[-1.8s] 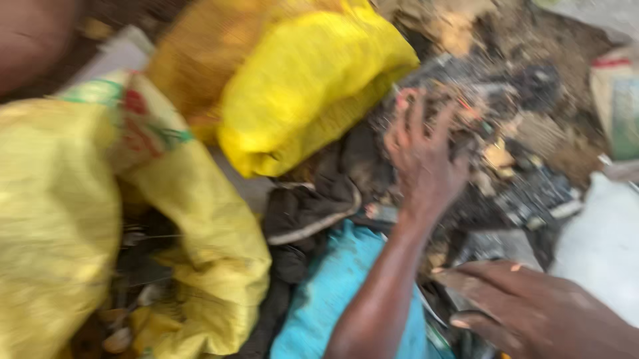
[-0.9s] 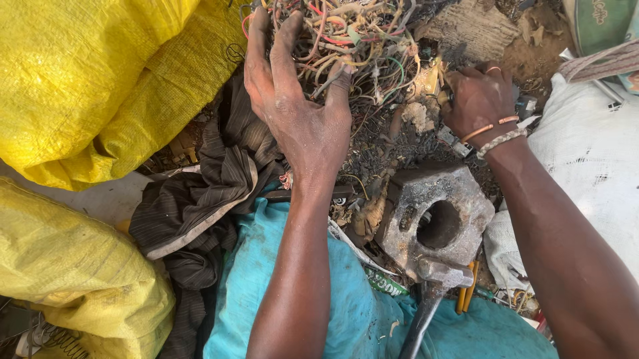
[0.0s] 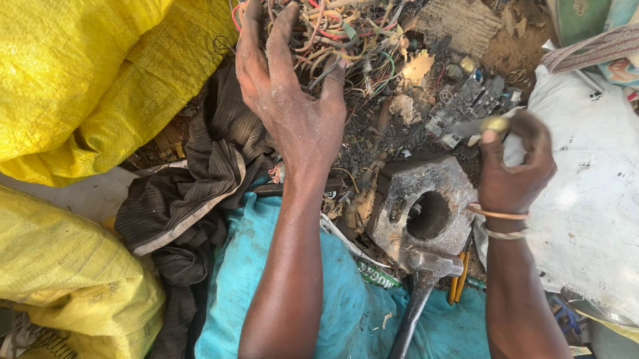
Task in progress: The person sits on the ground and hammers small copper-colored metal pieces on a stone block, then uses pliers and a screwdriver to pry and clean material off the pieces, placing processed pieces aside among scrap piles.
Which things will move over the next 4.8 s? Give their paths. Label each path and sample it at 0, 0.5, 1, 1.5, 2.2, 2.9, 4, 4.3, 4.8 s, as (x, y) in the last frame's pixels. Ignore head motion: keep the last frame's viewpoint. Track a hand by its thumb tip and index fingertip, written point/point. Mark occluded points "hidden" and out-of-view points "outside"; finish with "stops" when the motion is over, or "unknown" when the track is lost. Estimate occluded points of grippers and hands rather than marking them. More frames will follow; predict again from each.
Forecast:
tangled bundle of colored wires: (334, 35) (324, 70) hidden hidden (328, 44) (331, 31) (333, 68) (338, 61) (346, 56)
small round brass piece: (493, 126) (442, 200) (383, 268) (401, 280) hidden hidden hidden hidden hidden
small round brass piece: (467, 65) (467, 65) (467, 65) (467, 65) (467, 65) (450, 42) (380, 275) (373, 267) (353, 245)
left hand: (339, 67)/(291, 19) (336, 73)/(294, 37) (346, 69)/(313, 52) (341, 73)/(312, 62) (336, 71)/(289, 22) (348, 67)/(302, 13) (345, 69)/(295, 31) (346, 70)/(293, 28) (344, 76)/(300, 27)
right hand: (491, 126)/(519, 110) (438, 208)/(454, 185) (389, 281)/(382, 269) (392, 279)/(402, 262) (435, 145)/(448, 127) (451, 62)/(462, 43) (383, 288)/(383, 272) (380, 283)/(382, 265) (364, 262)/(374, 243)

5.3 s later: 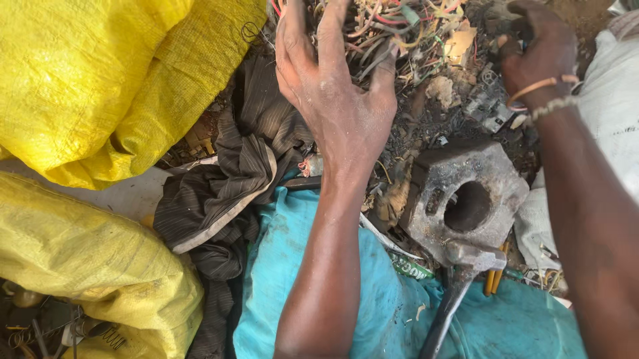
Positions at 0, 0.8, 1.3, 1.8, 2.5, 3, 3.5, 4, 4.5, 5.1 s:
tangled bundle of colored wires: (377, 28) (383, 35) (382, 36) (384, 23) (388, 16) (389, 13) (385, 23) (386, 24) (387, 22) (388, 31)
small brass fitting: hidden hidden hidden hidden hidden (545, 28) (465, 192) (407, 235) (353, 275) hidden
left hand: (387, 58)/(341, 7) (394, 56)/(349, 6) (397, 56)/(353, 10) (393, 55)/(356, 1) (393, 53)/outside (393, 52)/outside (393, 57)/outside (394, 56)/(352, 2) (393, 59)/(355, 0) (395, 54)/(347, 3)
right hand: (506, 39)/(510, 12) (427, 307)/(410, 285) (424, 290)/(425, 282) (332, 283)/(327, 271) (513, 48)/(528, 40) (546, 27)/outside (460, 215)/(445, 177) (426, 285)/(411, 267) (402, 235)/(431, 208) (419, 138)/(405, 134)

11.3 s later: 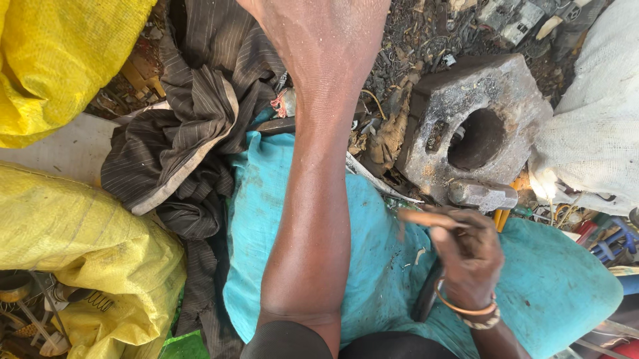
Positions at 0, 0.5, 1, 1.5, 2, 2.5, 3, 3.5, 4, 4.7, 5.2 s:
steel hammer: (457, 234) (457, 234) (457, 234) (457, 234) (457, 234) (457, 234) (457, 234) (447, 236) (498, 239) (508, 249) (508, 249)
copper-colored tube piece: (427, 218) (421, 224) (431, 242) (444, 253) (451, 249) (453, 244) (449, 248) (445, 259) (435, 242) (421, 220) (418, 217)
right hand: (437, 229)/(454, 209) (415, 240)/(422, 211) (438, 253)/(447, 239) (465, 260)/(471, 253) (470, 264)/(478, 264) (474, 258)/(485, 260) (467, 264)/(479, 264) (440, 257)/(461, 235) (491, 266)/(528, 241) (436, 227)/(434, 221) (428, 230)/(434, 229)

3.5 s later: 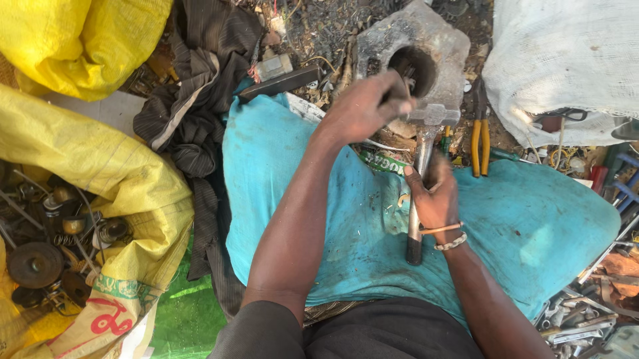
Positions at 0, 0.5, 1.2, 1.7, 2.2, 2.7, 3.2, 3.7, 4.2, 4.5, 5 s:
steel hammer: (422, 165) (449, 135) (449, 130) (449, 130) (449, 130) (449, 130) (449, 130) (445, 145) (429, 155) (574, 184) (593, 180)
copper-colored tube piece: (413, 172) (401, 159) (385, 142) (383, 142) (376, 136) (374, 140) (403, 105) (397, 104) (387, 106) (396, 107) (398, 108)
left hand: (412, 104)/(401, 97) (413, 138)/(418, 121) (375, 60)/(369, 49) (377, 61)/(369, 51) (375, 60)/(368, 50) (376, 63)/(369, 59) (394, 115)/(404, 90) (378, 110)/(382, 96) (372, 111)/(378, 96) (373, 112)/(377, 102) (380, 111)/(380, 91)
right hand: (406, 168)/(423, 148) (437, 146)/(465, 119) (398, 143)/(399, 144) (395, 152)/(401, 151) (387, 144)/(384, 136) (390, 144)/(389, 144) (438, 136)/(454, 125) (431, 159)/(429, 167) (418, 169)/(422, 170) (534, 196)/(545, 176) (555, 192)/(551, 181)

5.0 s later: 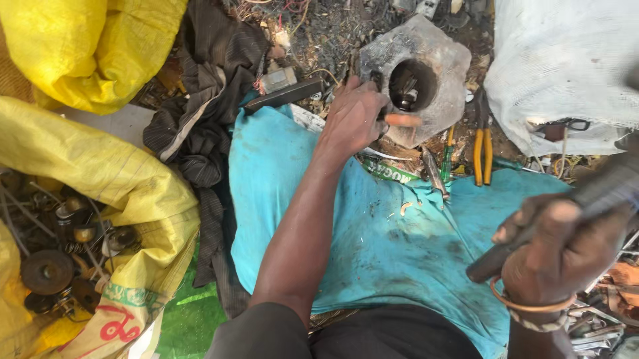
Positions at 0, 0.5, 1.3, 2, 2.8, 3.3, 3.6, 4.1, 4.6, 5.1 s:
steel hammer: (594, 197) (576, 169) (554, 176) (446, 174) (472, 181) (443, 179) stops
copper-colored tube piece: (401, 120) (394, 119) (397, 120) (395, 121) (398, 120) (401, 112) (399, 127) (372, 157) (373, 156) (381, 154)
left hand: (383, 123)/(383, 104) (375, 120)/(373, 110) (376, 122)/(374, 112) (375, 119)/(377, 111) (385, 121)/(383, 113) (392, 120)/(385, 107) (389, 134)/(379, 124) (372, 152)/(371, 150) (374, 147)/(367, 141) (383, 149)/(378, 143)
right hand: (557, 209)/(553, 197) (529, 202)/(537, 200) (476, 182)/(477, 187) (432, 196)/(435, 201) (456, 202)/(452, 204) (442, 186)/(422, 193) (444, 179)/(454, 165) (409, 191)/(412, 182) (405, 195)/(408, 186) (476, 149)/(476, 149)

